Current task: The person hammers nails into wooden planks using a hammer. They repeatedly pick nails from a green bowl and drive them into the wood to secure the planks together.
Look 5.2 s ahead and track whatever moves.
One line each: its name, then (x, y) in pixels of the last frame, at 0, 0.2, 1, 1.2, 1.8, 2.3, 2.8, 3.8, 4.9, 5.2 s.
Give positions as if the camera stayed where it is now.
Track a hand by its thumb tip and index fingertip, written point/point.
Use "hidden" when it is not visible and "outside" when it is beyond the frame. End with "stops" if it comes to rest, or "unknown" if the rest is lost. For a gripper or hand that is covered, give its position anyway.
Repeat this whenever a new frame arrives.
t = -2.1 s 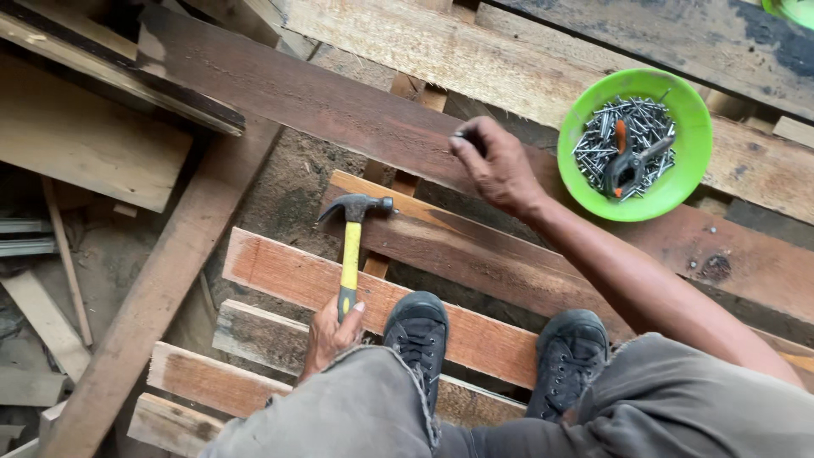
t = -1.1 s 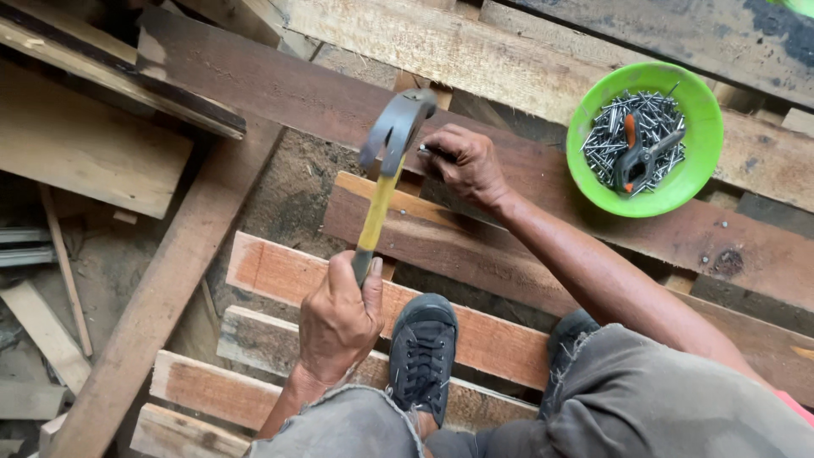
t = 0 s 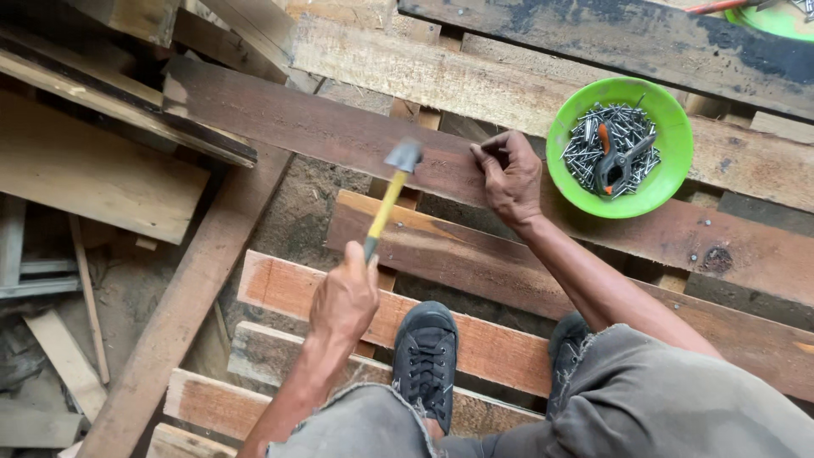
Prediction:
yellow-handled claw hammer: (390, 197) (360, 157) (367, 190) (394, 138) (338, 168) (318, 151) (339, 185) (377, 161) (396, 168) (361, 141)
left hand: (379, 259)/(365, 267) (358, 239)/(343, 235) (360, 256)/(350, 254) (379, 230)/(363, 241) (358, 238)/(349, 244) (332, 241)/(323, 239) (358, 251)/(346, 245) (369, 230)/(355, 237) (372, 231)/(357, 241) (370, 230)/(348, 219)
right hand: (473, 149)/(485, 149) (478, 173)/(486, 173) (495, 163)/(497, 161) (495, 166)/(499, 165) (497, 162)/(498, 161) (504, 160)/(503, 156) (499, 145)/(502, 143) (420, 137)/(418, 133) (471, 144)/(467, 136) (577, 150)/(583, 142)

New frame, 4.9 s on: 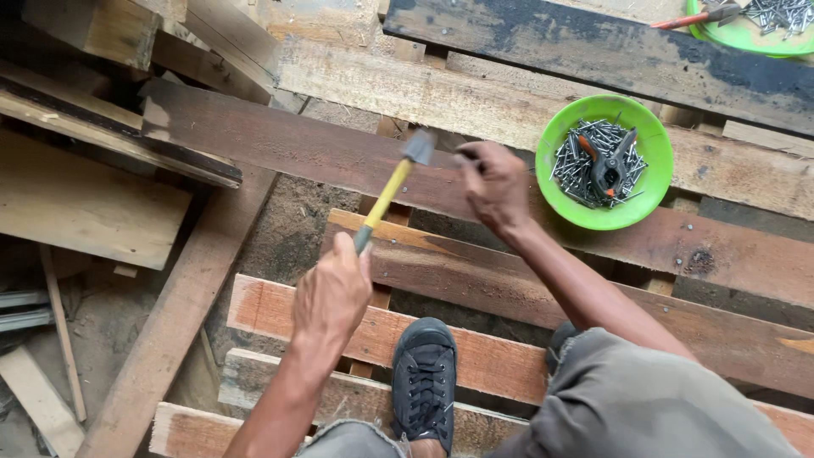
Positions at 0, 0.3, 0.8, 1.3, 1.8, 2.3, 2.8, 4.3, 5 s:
yellow-handled claw hammer: (392, 188) (359, 165) (208, 133) (282, 109) (325, 120) (297, 156) (348, 204) (401, 120) (369, 38)
steel nail: hidden hidden hidden hidden hidden hidden (559, 89) (428, 100) hidden
left hand: (370, 252)/(355, 263) (371, 254)/(348, 243) (329, 237)/(308, 233) (336, 229)/(323, 234) (363, 237)/(334, 223) (369, 237)/(346, 229) (377, 250)/(363, 248) (383, 182)/(376, 196) (374, 142)/(361, 153)
right hand: (464, 161)/(459, 153) (565, 163)/(570, 155) (567, 159)/(573, 156) (573, 162)/(577, 158) (568, 162)/(573, 157) (580, 144)/(582, 144) (542, 91)/(541, 92) (422, 102)/(422, 104) (570, 173)/(572, 167)

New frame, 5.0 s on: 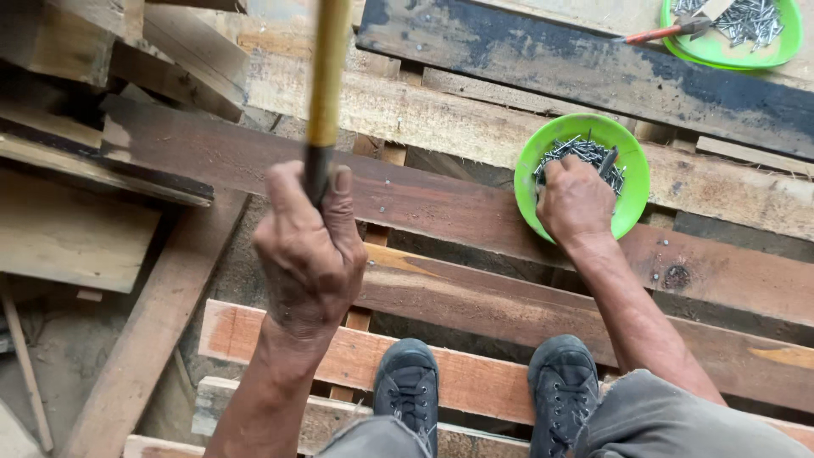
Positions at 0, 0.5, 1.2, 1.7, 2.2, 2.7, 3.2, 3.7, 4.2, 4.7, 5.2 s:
yellow-handled claw hammer: (328, 70) (340, 82) (304, 144) (374, 172) (355, 154) (374, 112) (372, 84) (359, 79) (381, 83) (379, 73) (366, 130)
steel nail: hidden hidden hidden (480, 86) (408, 71) (405, 85) (404, 85) (404, 85) (404, 85) (404, 85) hidden
left hand: (339, 178)/(327, 187) (355, 190)/(338, 198) (350, 218)/(328, 210) (361, 226)/(346, 232) (348, 220)/(337, 234) (360, 177)/(348, 195) (364, 163)/(352, 180) (354, 166)/(346, 180) (372, 174)/(358, 189) (376, 169)/(359, 177) (370, 195)/(356, 204)
right hand: (547, 186)/(549, 179) (550, 183)/(557, 173) (563, 168)/(567, 131) (482, 91)/(482, 83) (405, 85)/(406, 76) (405, 88)/(401, 79) (437, 115)/(444, 96) (437, 121)/(442, 102) (438, 121)/(444, 102) (436, 123)/(442, 103) (457, 165)/(466, 138)

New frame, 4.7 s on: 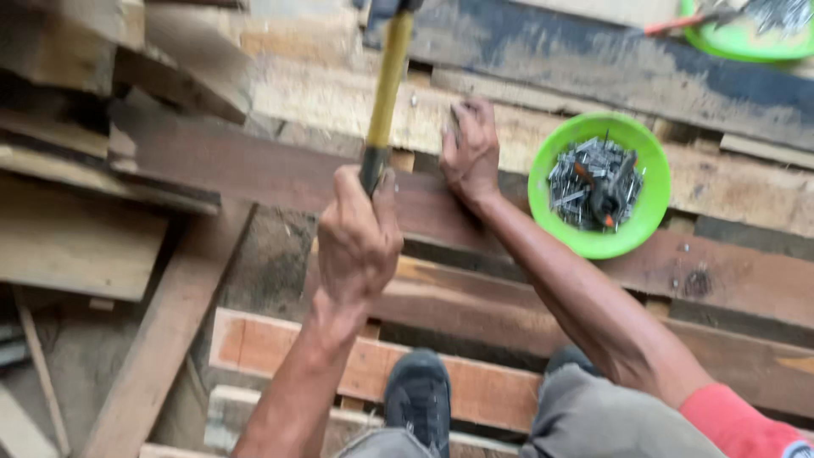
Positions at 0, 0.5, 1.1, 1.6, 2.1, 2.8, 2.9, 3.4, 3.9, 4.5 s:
yellow-handled claw hammer: (388, 79) (373, 135) (383, 161) (426, 201) (435, 203) (783, 201) (753, 199) (730, 182) (805, 167) outside
round green bowl of nails: (599, 184) (599, 184) (599, 184) (599, 188) (800, 208) outside stops
left hand: (384, 179)/(367, 186) (378, 202)/(363, 210) (374, 218)/(359, 232) (422, 254)/(399, 269) (424, 260)/(400, 274) (762, 262)/(746, 278) (737, 255)/(711, 271) (706, 234)/(681, 246) (770, 231)/(732, 245) outside
right hand: (445, 126)/(451, 105) (467, 170)/(476, 143) (675, 244)/(697, 244) (631, 228)/(634, 216) (810, 254)/(813, 241) outside outside outside outside outside

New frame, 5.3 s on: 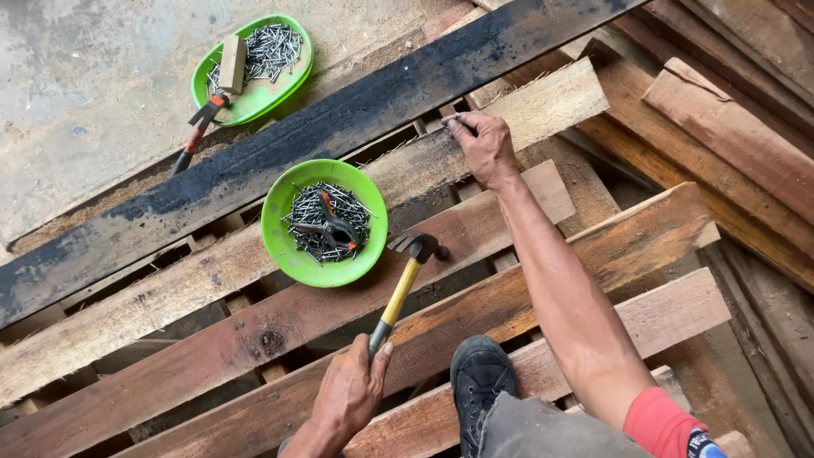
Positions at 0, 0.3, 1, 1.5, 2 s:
yellow-handled claw hammer: (402, 289) (398, 222) (424, 161) (430, 158) (406, 160)
left hand: (390, 346)/(370, 367) (386, 288)/(374, 302) (419, 226)/(402, 244) (425, 225)/(409, 245) (408, 230)/(392, 247)
right hand: (450, 124)/(442, 122) (448, 133)/(442, 131) (445, 132)/(443, 138) (444, 135)/(448, 139) (515, 68)/(517, 52)

